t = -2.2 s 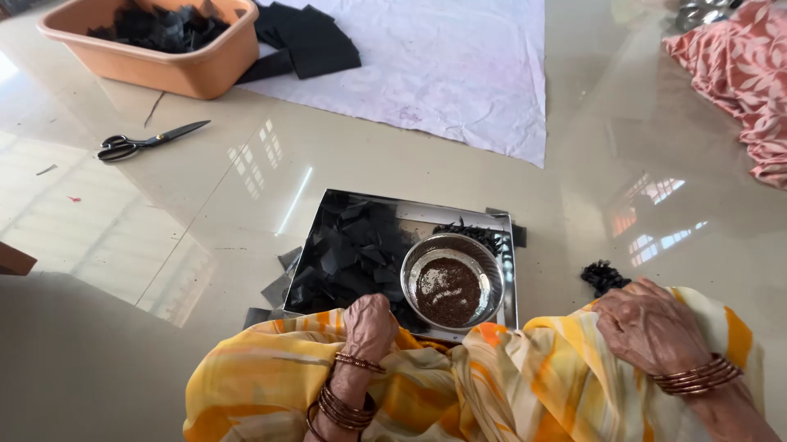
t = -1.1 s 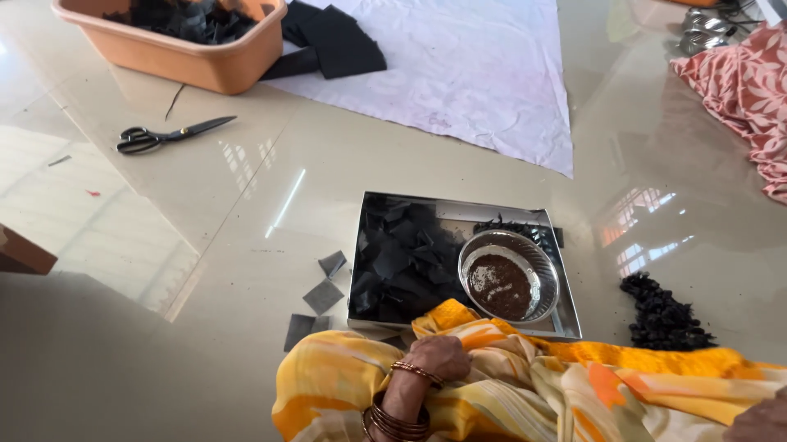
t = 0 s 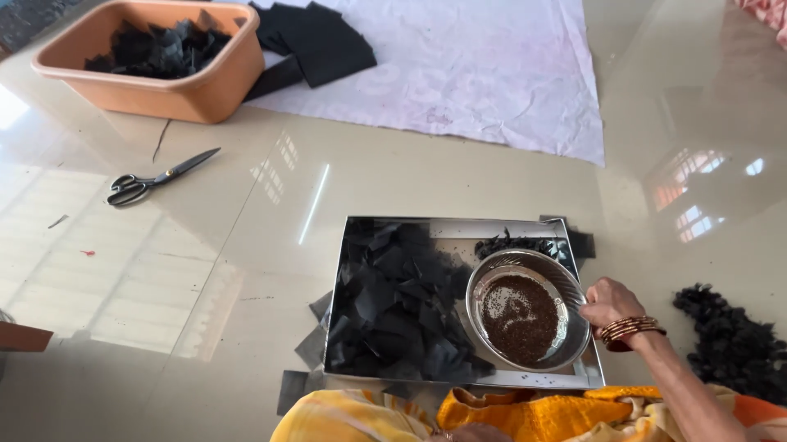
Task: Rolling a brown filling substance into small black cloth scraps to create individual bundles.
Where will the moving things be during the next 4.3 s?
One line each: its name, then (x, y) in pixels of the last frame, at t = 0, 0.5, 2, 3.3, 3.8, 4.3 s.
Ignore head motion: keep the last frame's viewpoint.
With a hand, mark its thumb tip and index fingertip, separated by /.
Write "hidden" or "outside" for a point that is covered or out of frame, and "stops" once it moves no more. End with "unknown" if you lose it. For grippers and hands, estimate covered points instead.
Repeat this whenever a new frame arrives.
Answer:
steel bowl of brown filling: (528, 309) (535, 324) (511, 322) stops
small black cloth scrap: hidden hidden (406, 296) (496, 311) (507, 315) (500, 335)
left hand: outside (425, 304)/(428, 292) (400, 296)/(396, 278) (482, 305)/(478, 301) (459, 290)/(472, 299) (480, 323)/(488, 320)
right hand: (587, 307)/(602, 312) (469, 338)/(484, 340) (429, 331)/(423, 323) (515, 300)/(512, 292) (536, 308)/(536, 312) (537, 309)/(533, 329)

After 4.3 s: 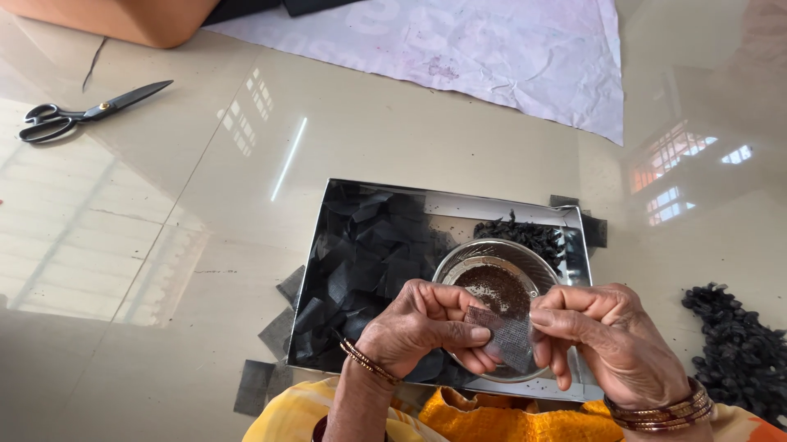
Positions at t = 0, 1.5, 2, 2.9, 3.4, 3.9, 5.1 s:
small black cloth scrap: (502, 339) (456, 309) (485, 327) (497, 325) (500, 321) stops
left hand: (480, 327)/(488, 321) (454, 300)/(455, 295) (491, 303)/(489, 313) (483, 300)/(490, 308) (482, 308)/(484, 311) stops
right hand: (547, 311)/(537, 332) (501, 336)/(500, 337) (494, 322)/(491, 319) (524, 314)/(515, 309) (518, 312)/(517, 314) (511, 317)/(512, 315) (512, 318)/(508, 312)

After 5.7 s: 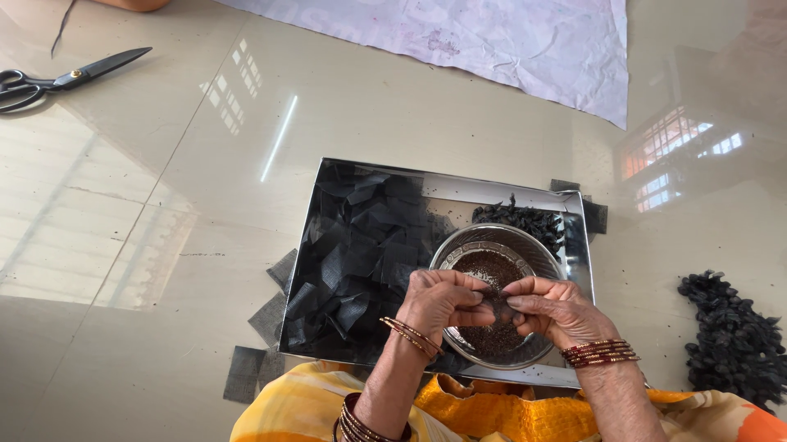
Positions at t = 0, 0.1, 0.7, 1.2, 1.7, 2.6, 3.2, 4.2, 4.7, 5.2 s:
small black cloth scrap: (497, 303) (499, 303) (492, 296) (489, 301) (495, 298) (485, 298) (483, 298) (502, 305) (513, 309) (537, 327)
left hand: (476, 292)/(482, 288) (476, 291)/(482, 286) (484, 288)/(481, 283) (482, 300)/(483, 292) (483, 301)/(486, 296) (470, 290)/(475, 284) (477, 290)/(476, 278) (495, 300)/(492, 294) (504, 307)/(504, 300) (530, 329)/(539, 324)
right hand: (519, 300)/(509, 292) (522, 299)/(510, 291) (515, 296)/(506, 287) (497, 304)/(491, 294) (492, 302)/(486, 288) (484, 313)/(483, 299) (484, 306)/(479, 296) (505, 300)/(505, 290) (537, 324)/(521, 311) (532, 330)/(534, 326)

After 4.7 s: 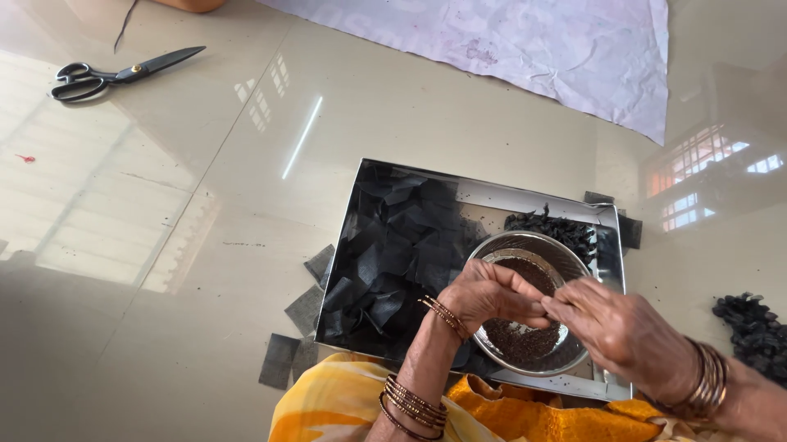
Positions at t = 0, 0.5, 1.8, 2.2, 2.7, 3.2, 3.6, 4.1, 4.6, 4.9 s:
small black cloth scrap: (545, 306) (567, 325) (565, 325) (556, 318) (558, 322) (547, 316) (550, 318) (538, 310) (559, 323) (556, 314)
left hand: (536, 303)/(536, 296) (561, 326)/(571, 321) (557, 333)/(552, 328) (546, 312)/(546, 305) (547, 317)/(552, 314) (536, 311)/(537, 297) (542, 322)/(544, 316) (529, 296)/(528, 296) (550, 319)/(550, 317) (549, 317)/(548, 317)
right hand: (568, 322)/(552, 308) (561, 329)/(563, 325) (569, 324)/(574, 345) (576, 344)/(559, 321) (571, 311)/(572, 330) (557, 329)/(545, 315) (550, 320)/(566, 340) (552, 339)/(539, 304) (566, 322)/(565, 318) (560, 311)/(562, 328)

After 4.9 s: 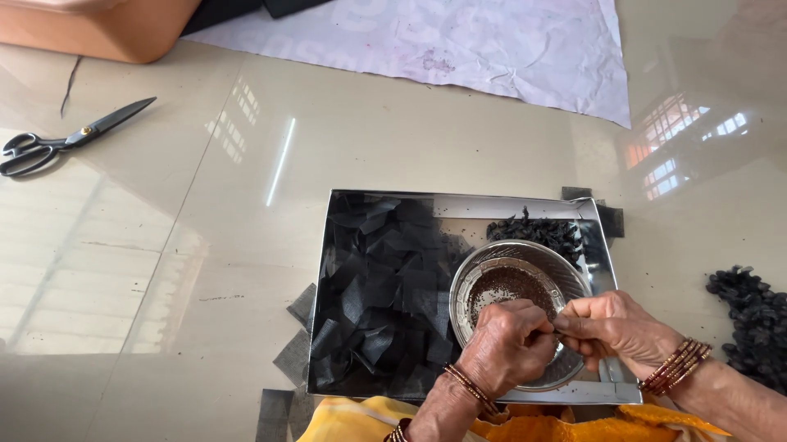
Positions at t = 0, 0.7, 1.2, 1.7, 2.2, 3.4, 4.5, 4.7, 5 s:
small black cloth scrap: (555, 329) (555, 348) (549, 343) (554, 340) (510, 289) hidden hidden hidden hidden
small black cloth scrap: hidden hidden hidden hidden hidden (475, 284) (501, 310) stops
left hand: (547, 336)/(546, 336) (547, 349)/(551, 347) (552, 351)/(551, 342) (549, 344)/(546, 340) (492, 285)/(495, 283) (456, 277)/(451, 282) (489, 314)/(485, 311) (487, 318)/(483, 306) (486, 314)/(472, 303)
right hand: (559, 324)/(565, 340) (586, 377)/(565, 351) (557, 346)/(571, 365) (560, 336)/(571, 355) (516, 278)/(529, 293) (523, 282)/(509, 261) (533, 284)/(528, 299) (534, 299)/(534, 306) (528, 376)/(520, 351)

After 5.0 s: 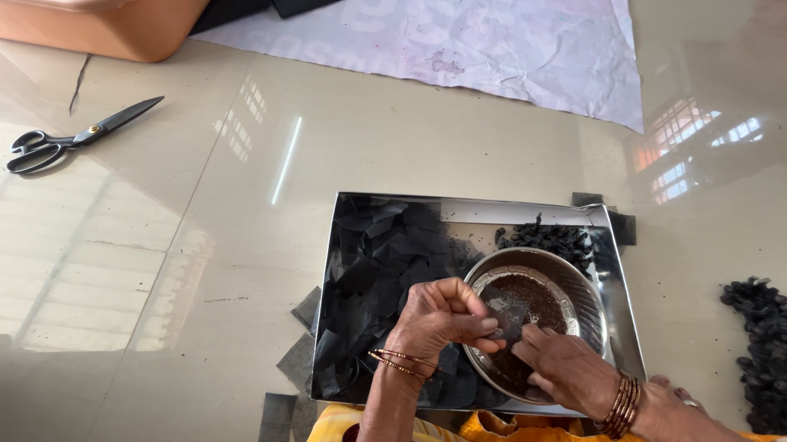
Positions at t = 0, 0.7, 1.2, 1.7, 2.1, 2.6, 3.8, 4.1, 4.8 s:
small black cloth scrap: (505, 323) (497, 303) (529, 328) (524, 331) (508, 313) (505, 310) (529, 331) (527, 333) (521, 318)
left hand: (489, 323)/(475, 312) (490, 306)/(485, 283) (521, 322)/(524, 315) (515, 327)/(523, 316) (500, 316)/(510, 304) (493, 315)/(503, 302) (511, 333)/(521, 324) (515, 335)/(523, 326) (505, 315)/(507, 315)
right hand: (533, 383)/(524, 357) (537, 338)/(532, 335) (537, 328)/(528, 319) (545, 331)/(526, 319) (554, 332)/(556, 338) (543, 362)/(540, 361) (545, 316)/(534, 312) (539, 323)/(531, 320) (541, 311)/(536, 304)

